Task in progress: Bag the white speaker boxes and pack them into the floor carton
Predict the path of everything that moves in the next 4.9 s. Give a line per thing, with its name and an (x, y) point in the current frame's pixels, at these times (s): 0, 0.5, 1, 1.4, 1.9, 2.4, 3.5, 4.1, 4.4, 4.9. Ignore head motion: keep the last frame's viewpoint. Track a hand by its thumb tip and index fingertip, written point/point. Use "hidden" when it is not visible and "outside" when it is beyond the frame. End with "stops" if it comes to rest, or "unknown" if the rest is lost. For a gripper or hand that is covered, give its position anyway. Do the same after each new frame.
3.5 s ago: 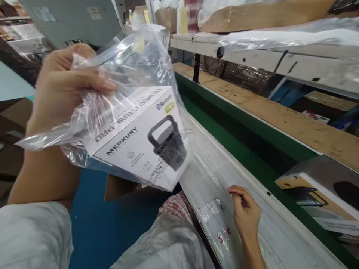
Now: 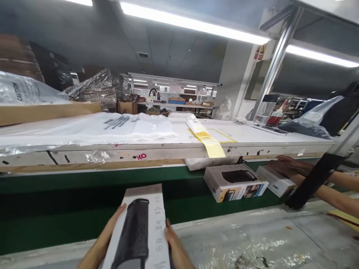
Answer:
white speaker box: (139, 232) (151, 236) (190, 251) (190, 251) (190, 251) (190, 251) outside outside outside (161, 268)

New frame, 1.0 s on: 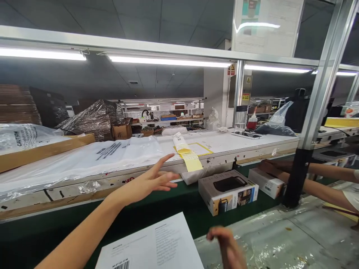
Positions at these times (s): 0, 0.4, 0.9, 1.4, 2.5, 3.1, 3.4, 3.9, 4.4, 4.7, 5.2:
white speaker box: (149, 248) (149, 248) (149, 248) (149, 248) outside outside outside outside stops
clear plastic bag: hidden hidden hidden hidden hidden hidden hidden (80, 167) (80, 167) (71, 162) (61, 166)
left hand: (173, 172)/(172, 155) (197, 166)/(194, 153) (192, 170)/(194, 154) (190, 166)/(191, 154) outside/(110, 252) outside/(108, 256) outside/(108, 256) (52, 242)/(67, 226) (56, 162)/(48, 167) (37, 160)/(29, 163) outside/(5, 166)
right hand: (221, 236)/(209, 233) (198, 157)/(196, 159) (195, 159)/(193, 160) (197, 158)/(194, 159) outside outside outside (159, 217)/(154, 218) (158, 180)/(155, 186) (159, 185)/(157, 190) (134, 168)/(131, 159)

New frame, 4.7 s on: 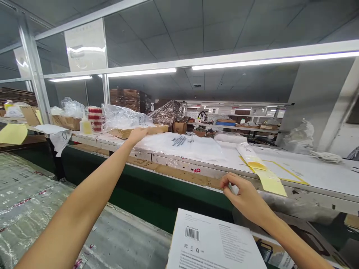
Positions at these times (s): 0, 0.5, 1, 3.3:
clear plastic bag: (177, 143) (173, 144) hidden outside
left hand: (149, 135)/(145, 135) (137, 133)/(137, 134) unknown
right hand: (226, 187)/(223, 190) (207, 163)/(202, 154) (205, 161)/(207, 162) unknown

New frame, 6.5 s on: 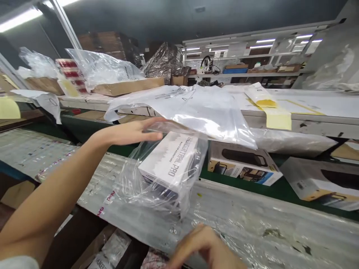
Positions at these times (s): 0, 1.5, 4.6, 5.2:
white speaker box: (168, 164) hidden outside outside
clear plastic bag: (160, 176) hidden outside outside
open brown cardboard carton: (107, 250) (107, 250) outside outside
right hand: (180, 248)/(162, 247) (165, 206)/(166, 208) outside outside

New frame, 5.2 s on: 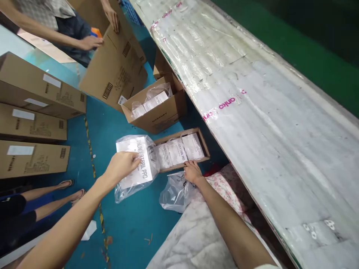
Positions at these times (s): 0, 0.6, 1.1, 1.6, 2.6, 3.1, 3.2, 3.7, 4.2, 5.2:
white speaker box: (135, 163) (159, 156) (152, 154) (147, 154) hidden hidden hidden hidden hidden hidden
clear plastic bag: (135, 167) (160, 159) (155, 153) (147, 159) hidden hidden hidden hidden hidden hidden
clear plastic bag: (177, 193) (177, 193) (177, 193) (177, 193) (182, 204) outside outside outside outside outside
left hand: (136, 158)/(130, 165) (164, 158)/(161, 165) (170, 155)/(169, 161) (146, 155)/(141, 163) unknown
right hand: (181, 173)/(183, 169) (166, 158)/(165, 158) unknown

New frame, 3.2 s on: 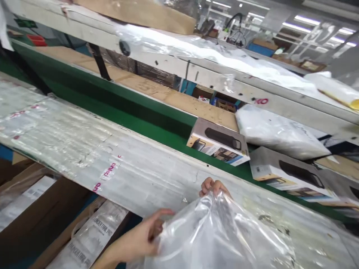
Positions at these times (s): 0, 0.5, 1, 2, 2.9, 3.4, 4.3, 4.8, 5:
white speaker box: (219, 143) (219, 143) (219, 143) (219, 138) outside outside stops
clear plastic bag: (216, 235) (222, 209) (234, 203) (202, 177) (222, 169) (250, 157) (298, 184) (284, 188) (293, 192)
yellow sticker strip: (339, 91) (339, 91) (339, 91) (339, 91) (339, 91) (339, 91) outside outside outside
left hand: (165, 258)/(175, 220) (206, 181)/(199, 178) (217, 180)/(212, 177) (189, 134)/(183, 134) (234, 201)/(250, 176) outside/(309, 121) outside outside outside
right hand: (216, 191)/(215, 196) (253, 191)/(247, 189) (256, 183)/(249, 186) (243, 159)/(239, 156) unknown

